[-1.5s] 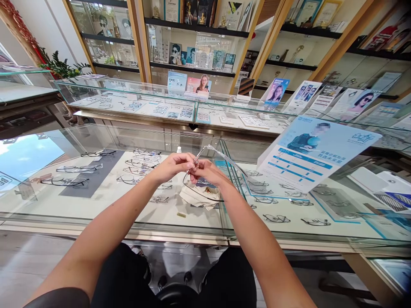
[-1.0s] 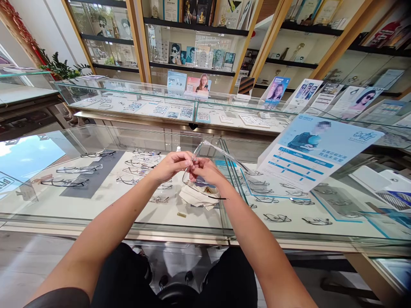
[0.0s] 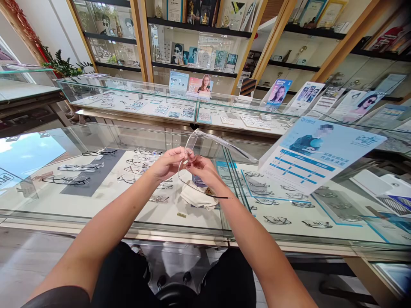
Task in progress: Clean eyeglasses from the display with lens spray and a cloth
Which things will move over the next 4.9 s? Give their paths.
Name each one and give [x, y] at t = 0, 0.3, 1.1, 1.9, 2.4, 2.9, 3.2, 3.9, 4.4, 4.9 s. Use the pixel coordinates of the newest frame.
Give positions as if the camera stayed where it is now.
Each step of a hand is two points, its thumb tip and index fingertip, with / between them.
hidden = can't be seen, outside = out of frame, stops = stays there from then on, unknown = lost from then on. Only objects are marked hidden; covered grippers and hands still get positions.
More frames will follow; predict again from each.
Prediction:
thin-framed eyeglasses: [193, 157] [193, 159] [195, 161] [198, 157] [197, 155] [207, 150] [206, 150] [206, 150] stops
left hand: [186, 155]/[183, 160] [187, 157]/[184, 162] [188, 160]/[186, 165] [194, 157]/[192, 161] [196, 159]/[194, 162] [170, 148]/[176, 143] [170, 149]/[176, 146] [172, 151]/[175, 147] stops
right hand: [186, 168]/[190, 166] [185, 170]/[189, 166] [183, 170]/[188, 169] [192, 169]/[190, 161] [189, 170]/[188, 165] [197, 155]/[194, 151] [198, 153]/[194, 152] [198, 153]/[193, 153] stops

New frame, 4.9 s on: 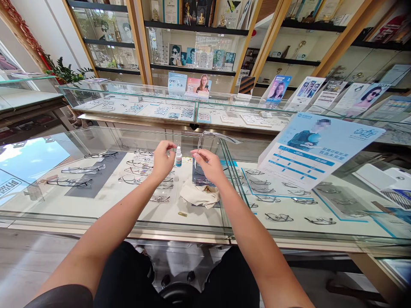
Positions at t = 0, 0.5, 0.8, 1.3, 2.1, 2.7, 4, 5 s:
thin-framed eyeglasses: [201, 149] [199, 149] [198, 149] [192, 154] [193, 154] [203, 148] [211, 145] [210, 146]
cream cleaning cloth: [199, 195] [199, 195] [199, 195] [199, 195] [199, 195] [199, 195] [207, 196] [196, 179]
left hand: [172, 153]/[176, 148] [183, 161]/[181, 156] [181, 147]/[185, 151] [182, 146]/[182, 156] [182, 145]/[183, 155] [189, 154]/[186, 159] [202, 196]/[201, 195] [199, 170]/[194, 172]
right hand: [193, 154]/[189, 154] [195, 152]/[189, 156] [195, 151]/[189, 156] [189, 156]/[185, 163] [191, 155]/[186, 162] [202, 148]/[195, 153] [210, 142]/[203, 146] [210, 143]/[203, 147]

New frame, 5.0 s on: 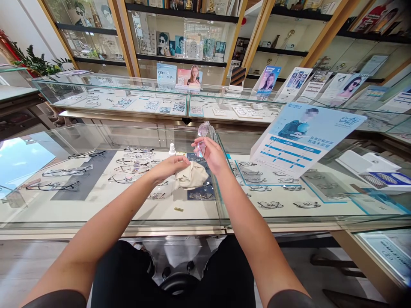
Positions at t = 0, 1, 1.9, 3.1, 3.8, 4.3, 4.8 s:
thin-framed eyeglasses: [203, 139] [195, 141] [188, 144] [192, 142] [191, 143] stops
cream cleaning cloth: [191, 175] [186, 166] [184, 164] [188, 166] [187, 166] [186, 165] [180, 165]
left hand: [193, 165]/[188, 167] [188, 149]/[180, 153] [183, 145]/[176, 149] [193, 155]/[192, 157] [197, 160]/[194, 156] [197, 160]/[193, 160] [187, 150]/[186, 157]
right hand: [202, 136]/[196, 141] [196, 142]/[192, 151] [192, 148]/[191, 159] [191, 144]/[183, 146] [190, 145]/[182, 146] [191, 145]/[182, 145] [188, 147]/[175, 147]

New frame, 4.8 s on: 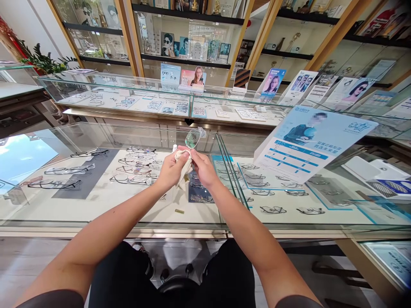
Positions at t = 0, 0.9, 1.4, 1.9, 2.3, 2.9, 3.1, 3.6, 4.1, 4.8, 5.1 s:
thin-framed eyeglasses: [192, 146] [193, 146] [193, 147] [195, 146] [195, 146] [197, 143] [197, 143] [189, 157] [189, 157] [184, 163] [189, 161]
cream cleaning cloth: [182, 168] [189, 171] [185, 168] [191, 169] [185, 165] [188, 165] [185, 162] [182, 161] [181, 160] [177, 167] [181, 167]
left hand: [191, 152]/[188, 159] [196, 159]/[191, 168] [193, 154]/[190, 160] [196, 160]/[195, 164] [196, 158]/[193, 154] [192, 153]/[197, 156] [182, 144]/[188, 149] [182, 143]/[183, 153] [188, 150]/[184, 150] [186, 147]/[181, 155] [185, 145]/[183, 156]
right hand: [191, 149]/[177, 148] [194, 148]/[186, 151] [191, 150]/[178, 151] [195, 147]/[187, 151] [192, 149]/[189, 152] [198, 146]/[195, 148] [199, 147]/[197, 150] [188, 159]/[189, 164] [189, 157]/[190, 162] [181, 167]/[178, 171] [190, 163]/[190, 168]

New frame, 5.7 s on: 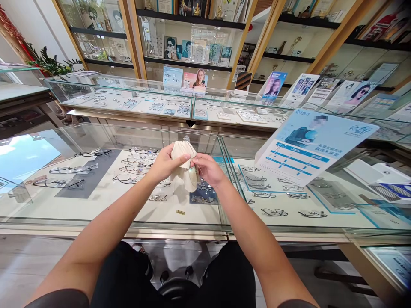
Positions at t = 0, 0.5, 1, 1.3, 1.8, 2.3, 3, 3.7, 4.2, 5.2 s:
thin-framed eyeglasses: [191, 162] [188, 163] [191, 160] [190, 163] [198, 151] [213, 144] [203, 143] [212, 143] [205, 144] [197, 151]
cream cleaning cloth: [184, 165] [180, 167] [184, 165] [183, 166] [188, 164] [189, 162] [192, 161] [202, 190] stops
left hand: [194, 157]/[188, 153] [195, 155]/[184, 157] [189, 151]/[187, 153] [195, 158]/[187, 155] [183, 143]/[186, 149] [183, 146]/[189, 148] [196, 168]/[200, 158] [198, 168]/[191, 171] [181, 156]/[185, 153] [174, 156]/[180, 152]
right hand: [192, 160]/[192, 166] [185, 167]/[184, 170] [193, 159]/[194, 165] [190, 162]/[189, 168] [202, 152]/[203, 160] [216, 144]/[214, 149] [205, 149]/[207, 157] [215, 143]/[214, 149] [207, 146]/[208, 154] [200, 152]/[201, 159]

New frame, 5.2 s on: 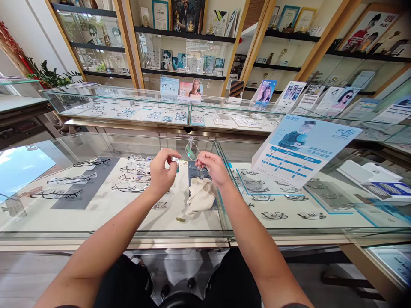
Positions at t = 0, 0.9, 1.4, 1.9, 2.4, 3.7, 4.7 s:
thin-framed eyeglasses: [195, 157] [192, 158] [189, 161] [189, 164] [189, 163] [185, 94] [193, 91]
left hand: [172, 163]/[179, 159] [169, 163]/[179, 159] [168, 163]/[179, 161] [195, 168]/[184, 145] [195, 170]/[186, 150] [180, 102]/[146, 64] [183, 103]/[150, 61]
right hand: [198, 158]/[199, 164] [196, 160]/[198, 166] [195, 162]/[198, 169] [195, 164]/[199, 172] [199, 159]/[199, 169] [220, 105]/[223, 76] [229, 105]/[230, 78]

